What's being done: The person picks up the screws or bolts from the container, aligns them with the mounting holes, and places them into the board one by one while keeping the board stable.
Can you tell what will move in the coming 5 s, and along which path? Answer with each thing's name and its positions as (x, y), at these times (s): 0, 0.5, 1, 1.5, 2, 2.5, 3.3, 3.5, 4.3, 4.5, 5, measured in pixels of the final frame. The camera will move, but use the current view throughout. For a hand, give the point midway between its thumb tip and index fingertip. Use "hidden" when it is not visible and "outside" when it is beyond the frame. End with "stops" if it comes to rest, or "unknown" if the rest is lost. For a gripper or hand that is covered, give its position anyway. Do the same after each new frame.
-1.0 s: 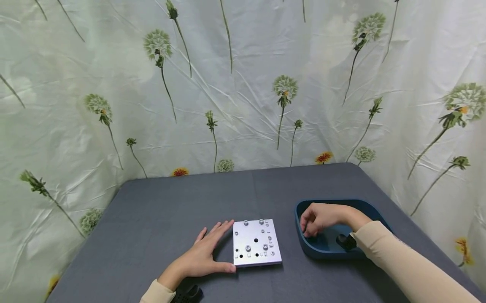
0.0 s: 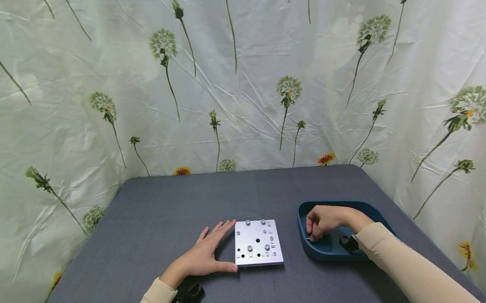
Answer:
small silver bolt: (308, 239) (307, 237) (308, 236) (306, 233) (305, 228) (303, 222) (301, 216) (297, 217) (280, 218) (273, 222) (264, 231)
right hand: (311, 239) (312, 239) (310, 239) (308, 235) (307, 229) (305, 226) (302, 220) (299, 219) (279, 222) (274, 224) (264, 234)

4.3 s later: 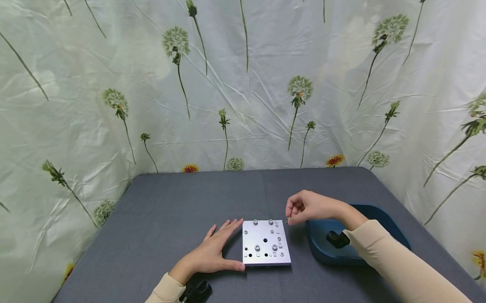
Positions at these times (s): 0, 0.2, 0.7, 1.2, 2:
small silver bolt: (289, 219) (282, 222) (272, 231) (267, 236) (265, 239)
right hand: (288, 223) (283, 225) (273, 234) (267, 239) (264, 242)

